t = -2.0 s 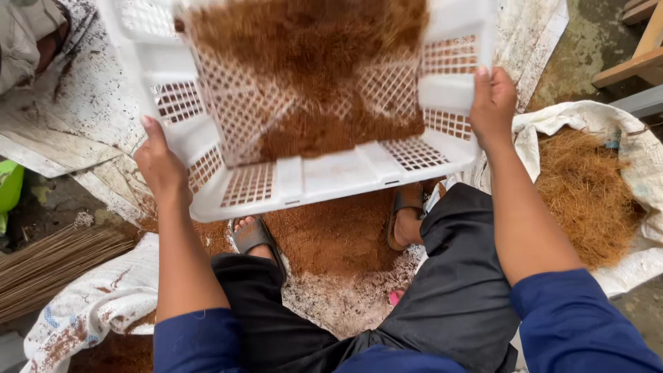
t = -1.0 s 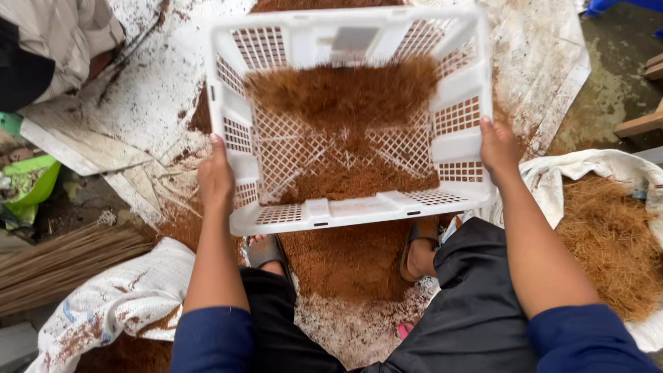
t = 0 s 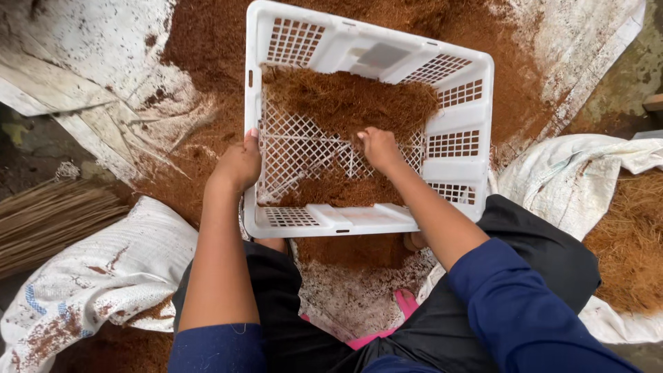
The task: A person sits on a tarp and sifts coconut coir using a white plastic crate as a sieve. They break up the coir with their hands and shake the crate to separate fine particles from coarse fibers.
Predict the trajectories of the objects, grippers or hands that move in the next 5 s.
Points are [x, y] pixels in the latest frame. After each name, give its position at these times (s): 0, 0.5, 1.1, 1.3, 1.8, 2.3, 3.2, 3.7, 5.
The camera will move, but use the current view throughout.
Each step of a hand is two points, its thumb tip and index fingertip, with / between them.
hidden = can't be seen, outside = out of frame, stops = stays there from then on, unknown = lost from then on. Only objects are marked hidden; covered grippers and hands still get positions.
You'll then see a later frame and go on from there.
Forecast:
white plastic crate: [360, 130] [350, 137] [411, 105] [343, 109] [405, 119] [394, 75] [399, 74] [390, 83] [367, 124]
clump of brown coir fibers: [350, 104] [345, 108] [414, 56] [350, 68] [384, 87] [365, 35] outside outside [382, 94]
left hand: [253, 134]/[254, 162] [235, 139]/[235, 164] [242, 121]/[258, 148] [153, 116]/[143, 140] [240, 149]/[232, 153] [199, 105]/[215, 122] [186, 106]/[224, 141] [218, 99]/[227, 123] [205, 151]/[202, 145]
right hand: [357, 143]/[362, 145] [444, 157]/[488, 121] [583, 111]/[570, 117] [504, 123]/[494, 116] [573, 104]/[569, 97] [587, 93]/[571, 80] [584, 98]/[568, 93] [555, 92]/[545, 92] [514, 126]/[507, 111]

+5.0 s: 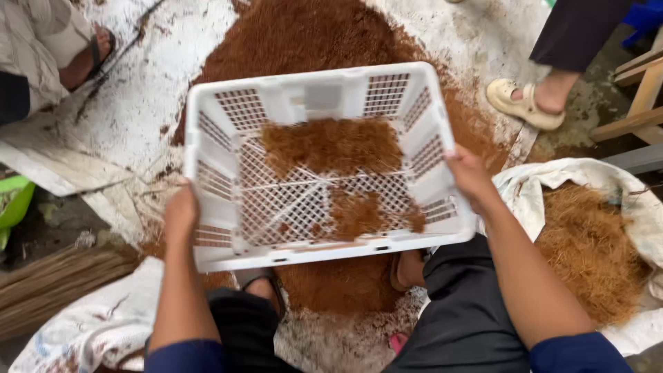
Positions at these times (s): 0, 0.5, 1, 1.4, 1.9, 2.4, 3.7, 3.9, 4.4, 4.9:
white plastic crate: [323, 171] [331, 154] [325, 128] [326, 143] [327, 112] [329, 145] [352, 164] [313, 166] [319, 137] [325, 145]
clump of brown coir fibers: [331, 147] [333, 117] [328, 61] [330, 77] [329, 64] [326, 82] [328, 143] [324, 137] [339, 91] [337, 107]
left hand: [193, 203]/[192, 201] [191, 168]/[205, 193] [183, 164]/[208, 190] [183, 164]/[205, 192] [170, 165]/[197, 197] [186, 165]/[211, 192] [224, 199]/[228, 221] [174, 173]/[182, 203] [176, 157]/[195, 187] [172, 174]/[195, 206]
right hand: [444, 161]/[439, 151] [471, 146]/[457, 142] [475, 131]/[463, 130] [469, 131]/[456, 139] [490, 127]/[469, 130] [468, 136]/[457, 147] [485, 136]/[480, 132] [448, 154]/[440, 142] [476, 145]/[462, 144] [474, 145]/[460, 142]

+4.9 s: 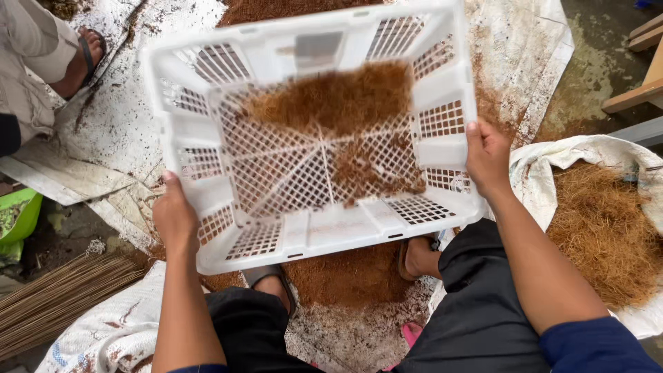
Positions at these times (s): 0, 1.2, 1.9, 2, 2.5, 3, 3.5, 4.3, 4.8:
white plastic crate: [321, 140] [325, 109] [328, 124] [330, 135] [325, 108] [325, 135] [325, 110] [333, 163] [339, 202]
clump of brown coir fibers: [331, 99] [335, 70] [334, 56] [332, 99] [325, 46] [325, 101] [324, 52] [326, 117] [331, 171]
left hand: [169, 178]/[195, 209] [172, 167]/[196, 201] [182, 162]/[203, 194] [188, 170]/[209, 200] [171, 162]/[197, 195] [183, 175]/[205, 205] [175, 170]/[199, 203] [205, 192]/[223, 218] [222, 213]/[237, 239]
right hand: [478, 130]/[463, 128] [497, 119]/[482, 117] [477, 119]/[464, 123] [476, 126]/[463, 129] [495, 118]/[479, 120] [472, 121]/[463, 123] [486, 120]/[471, 124] [476, 147]/[471, 151] [444, 198]/[471, 165]

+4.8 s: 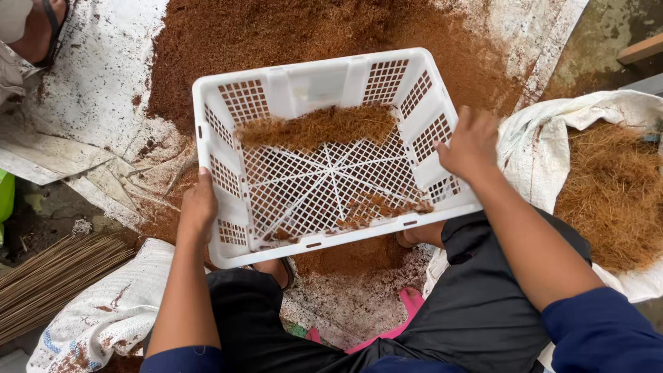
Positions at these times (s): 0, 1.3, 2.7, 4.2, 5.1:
clump of brown coir fibers: [319, 127] [312, 124] [318, 124] [306, 153] [311, 162]
left hand: [205, 178]/[224, 204] [224, 172]/[237, 196] [232, 172]/[241, 199] [232, 170]/[240, 198] [234, 167]/[238, 193]
right hand: [438, 152]/[466, 116] [283, 220]/[283, 177] [334, 108]/[337, 115] [274, 165]/[277, 162] [301, 163]/[295, 156]

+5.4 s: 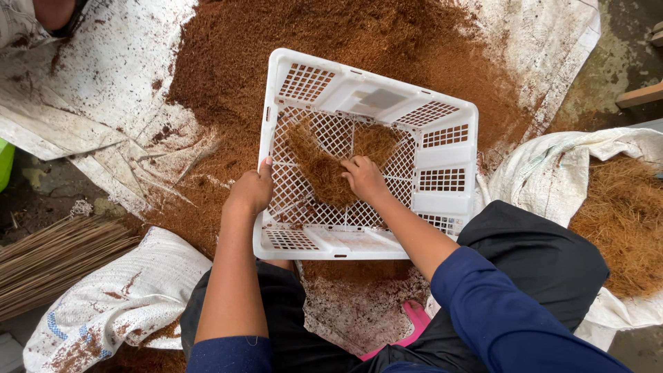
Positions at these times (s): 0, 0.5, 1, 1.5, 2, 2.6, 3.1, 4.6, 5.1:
white plastic crate: [365, 161] [371, 159] [352, 135] [381, 144] [381, 102] [388, 80] [377, 85] [359, 173] [361, 173]
clump of brown coir fibers: [337, 168] [344, 169] [337, 144] [354, 147] [380, 51] [390, 15] [372, 36] [356, 131] [343, 133]
left hand: [272, 163]/[268, 193] [291, 159]/[280, 179] [228, 162]/[217, 172] [210, 171]/[229, 192] [177, 136]/[208, 183] [175, 133]/[223, 175] [174, 139]/[215, 172] [266, 191]/[257, 216] [272, 194]/[263, 224]
right hand: [341, 177]/[341, 168] [364, 163]/[372, 169] [481, 135]/[484, 132] [530, 124]/[527, 117] [544, 108]/[534, 120] [563, 95]/[539, 99] [548, 95]/[526, 102] [417, 216]/[414, 210] [414, 126]/[413, 142]

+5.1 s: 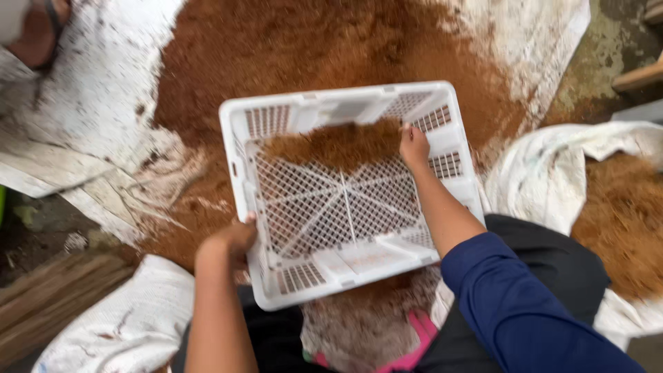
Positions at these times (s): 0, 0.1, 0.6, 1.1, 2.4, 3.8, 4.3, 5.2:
white plastic crate: [350, 189] [357, 196] [367, 190] [374, 187] hidden [369, 148] stops
clump of brown coir fibers: [334, 145] [332, 152] [266, 154] [278, 165] hidden hidden hidden hidden
right hand: [404, 134]/[405, 149] [374, 126]/[395, 132] [261, 192]/[257, 146] [293, 165]/[271, 158] [596, 203]/[610, 188] [186, 302]/[175, 297] [188, 366]/[201, 348] outside

